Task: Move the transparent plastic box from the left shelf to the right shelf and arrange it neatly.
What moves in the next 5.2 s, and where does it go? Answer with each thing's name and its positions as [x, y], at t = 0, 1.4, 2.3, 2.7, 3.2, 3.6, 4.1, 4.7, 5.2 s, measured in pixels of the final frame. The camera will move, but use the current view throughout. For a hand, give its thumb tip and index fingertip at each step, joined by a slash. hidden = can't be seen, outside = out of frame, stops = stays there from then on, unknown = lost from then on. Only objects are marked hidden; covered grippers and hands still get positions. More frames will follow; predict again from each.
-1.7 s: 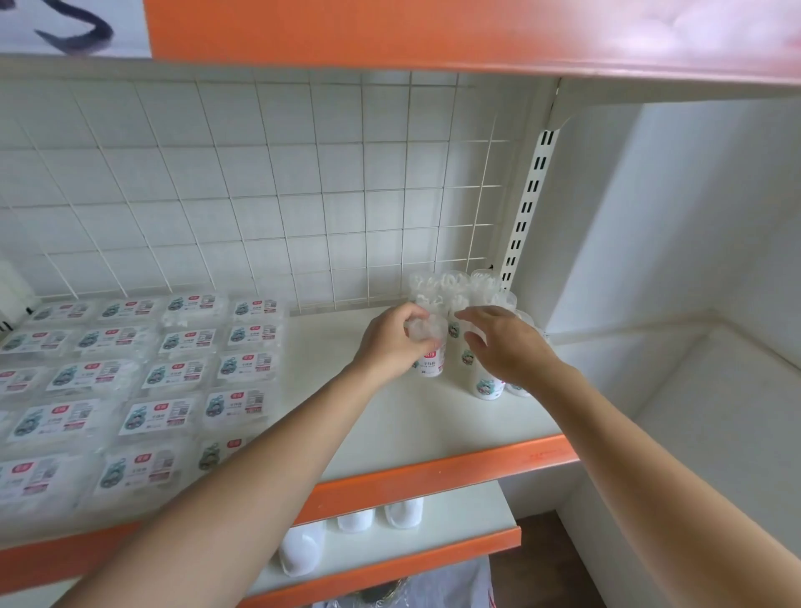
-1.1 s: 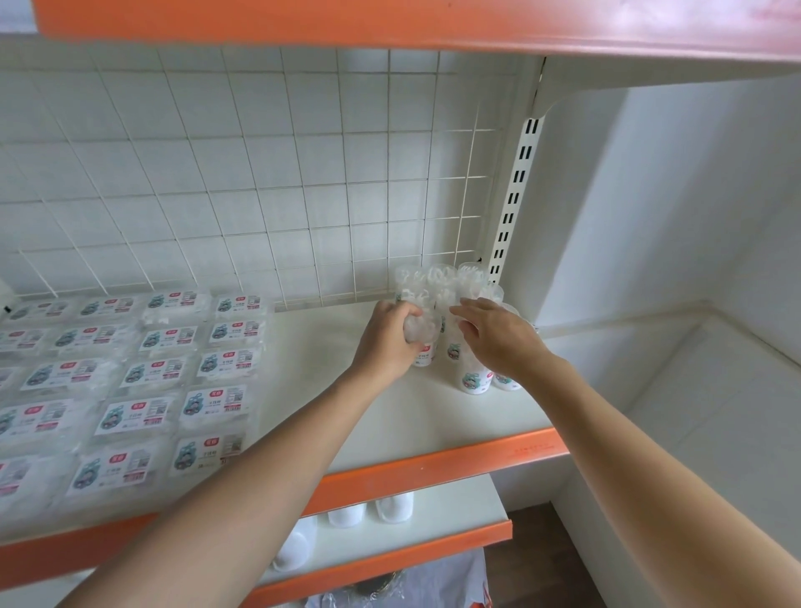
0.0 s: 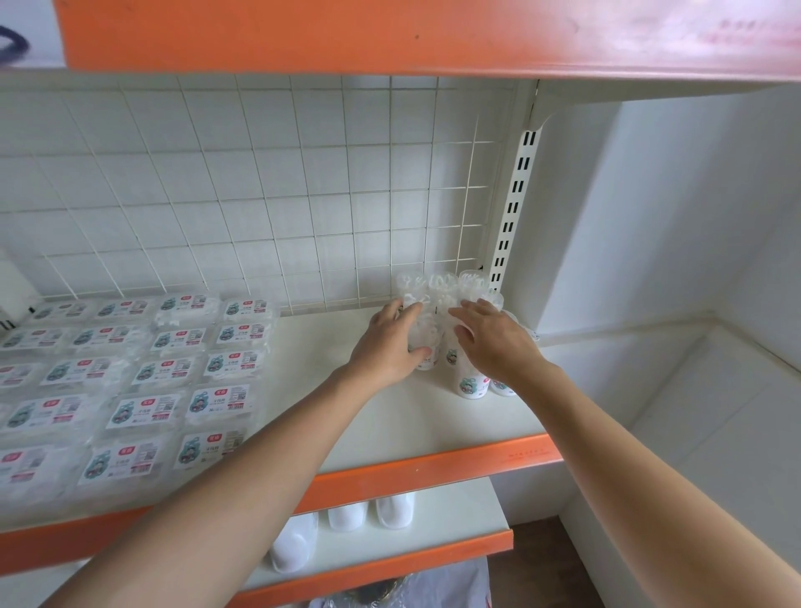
left hand: [430, 345]/[419, 297] [34, 384]/outside outside outside outside outside outside outside outside
right hand: [459, 325]/[451, 306] [83, 392]/[83, 316] outside outside outside outside outside outside outside

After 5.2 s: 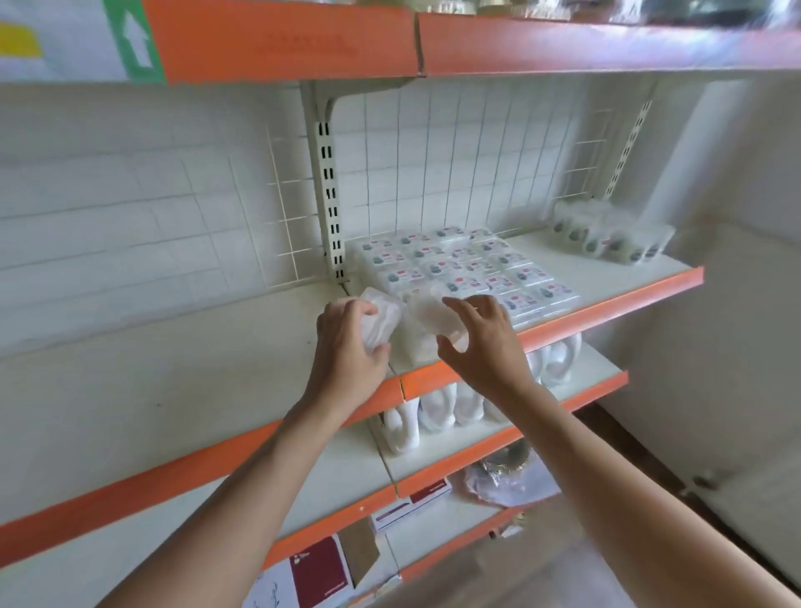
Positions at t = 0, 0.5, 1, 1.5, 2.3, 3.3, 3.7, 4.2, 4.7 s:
transparent plastic box with label: [434, 315] [500, 271] [498, 247] [504, 231] [508, 231] [492, 231] [487, 225] stops
transparent plastic box with label: [379, 318] [446, 270] [448, 254] [427, 250] [427, 250] [427, 250] [427, 250] [427, 250] [446, 239]
left hand: [375, 350]/[371, 317] [448, 283]/[439, 256] [455, 264]/[442, 246] [492, 234]/[488, 223] [505, 231]/[492, 218] [468, 234]/[468, 229] [459, 243]/[458, 244] [467, 238]/[459, 231] [474, 251]/[445, 234]
right hand: [442, 340]/[448, 301] [504, 289]/[509, 257] [502, 262]/[501, 236] [514, 223]/[510, 229] [509, 223]/[506, 212] [501, 243]/[490, 226] [498, 234]/[483, 221] [491, 234]/[482, 219] [479, 242]/[467, 223]

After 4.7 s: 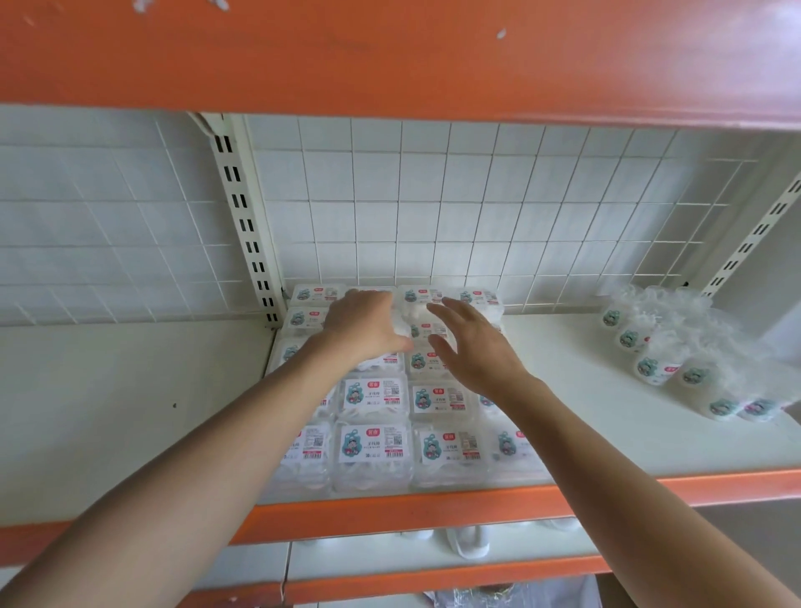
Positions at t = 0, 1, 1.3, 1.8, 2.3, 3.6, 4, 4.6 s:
transparent plastic box with label: [386, 316] [456, 317] [452, 318] [451, 323] [450, 320] [417, 321] stops
left hand: [417, 343]/[393, 306] [436, 335]/[434, 295] [432, 316]/[418, 305] [445, 304]/[432, 324] [414, 301]/[416, 293] [392, 331]/[390, 313] [367, 318]/[364, 288] [207, 369]/[199, 329]
right hand: [433, 331]/[430, 298] [459, 348]/[467, 295] [460, 340]/[465, 297] [436, 337]/[447, 299] [451, 345]/[449, 301] [427, 341]/[418, 311] [395, 327]/[400, 292] [268, 374]/[286, 313]

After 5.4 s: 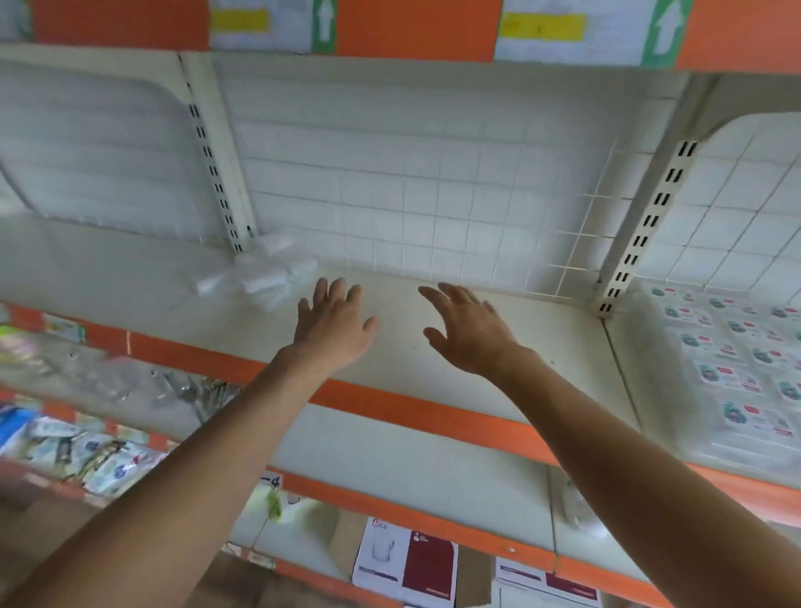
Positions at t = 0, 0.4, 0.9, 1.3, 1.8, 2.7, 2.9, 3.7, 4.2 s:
transparent plastic box with label: hidden [310, 269] [310, 269] [304, 266] [379, 270] outside outside outside outside
transparent plastic box with label: hidden [265, 289] [265, 289] [260, 287] [308, 277] [698, 361] [769, 371] [750, 355] [740, 346]
left hand: [374, 312]/[355, 284] [256, 290]/[248, 266] [258, 288]/[252, 276] [245, 293]/[243, 277] [297, 282]/[296, 263] [698, 379]/[694, 336] [769, 392]/[770, 344] outside outside
right hand: [426, 327]/[423, 282] [290, 304]/[294, 267] [292, 281]/[288, 248] [281, 266]/[295, 258] [352, 265]/[370, 256] outside outside outside outside

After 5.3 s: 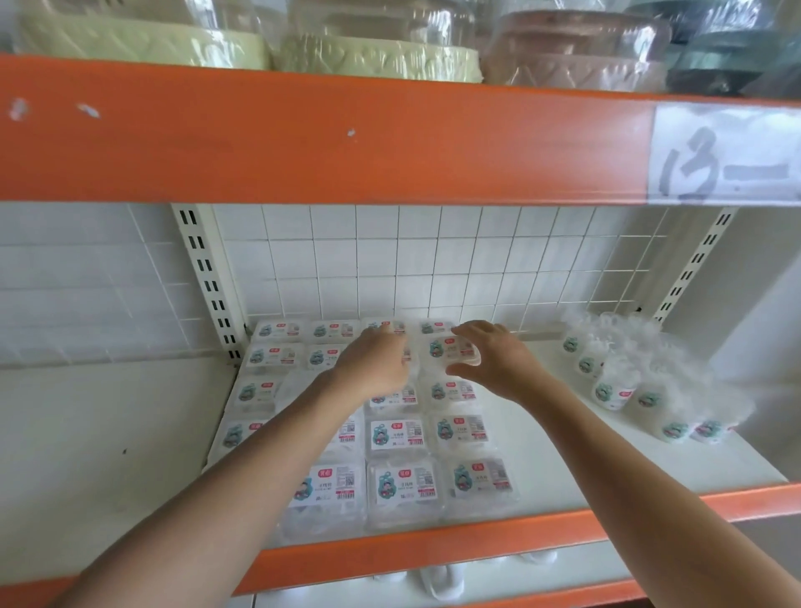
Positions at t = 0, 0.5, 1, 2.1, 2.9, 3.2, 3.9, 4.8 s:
transparent plastic box with label: [297, 389] [297, 389] [297, 389] [338, 361] [399, 356] [399, 353] [401, 363] [382, 386]
left hand: [387, 358]/[393, 360] [387, 369]/[400, 352] [398, 352]/[399, 327] [356, 389]/[345, 331] [391, 355]/[384, 332] [382, 348]/[374, 328] [394, 337]/[383, 335] [352, 388]/[360, 378]
right hand: [447, 367]/[453, 325] [442, 368]/[444, 334] [437, 351]/[433, 329] [360, 396]/[358, 349] [407, 386]/[408, 328] [411, 371]/[417, 326] [394, 387]/[395, 336] [397, 405]/[380, 378]

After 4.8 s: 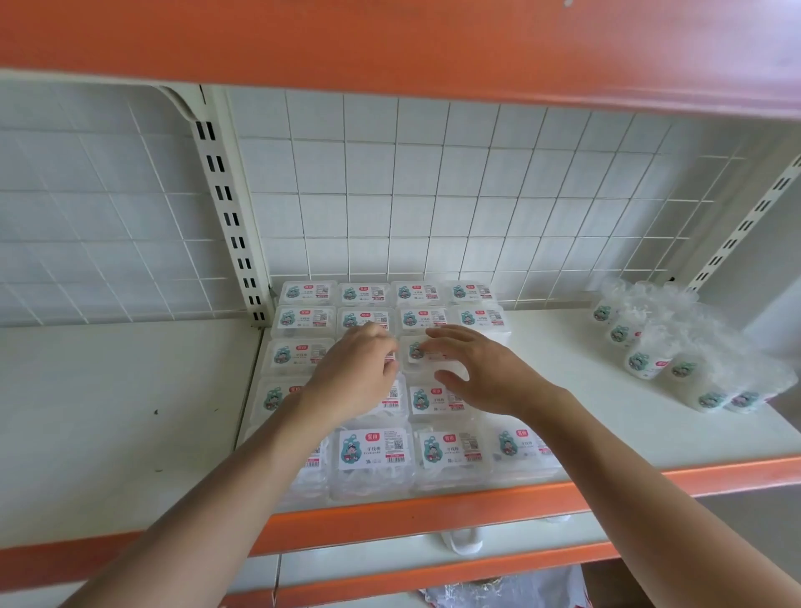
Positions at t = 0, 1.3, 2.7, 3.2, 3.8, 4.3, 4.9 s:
transparent plastic box: hidden hidden outside outside outside outside [204, 437]
transparent plastic box: hidden hidden outside outside outside outside [271, 494]
left hand: [392, 352]/[397, 343] [136, 455]/[104, 377] outside outside outside outside [122, 519]/[104, 474]
right hand: [437, 371]/[418, 343] [201, 458]/[221, 368] outside outside outside outside [249, 545]/[287, 476]

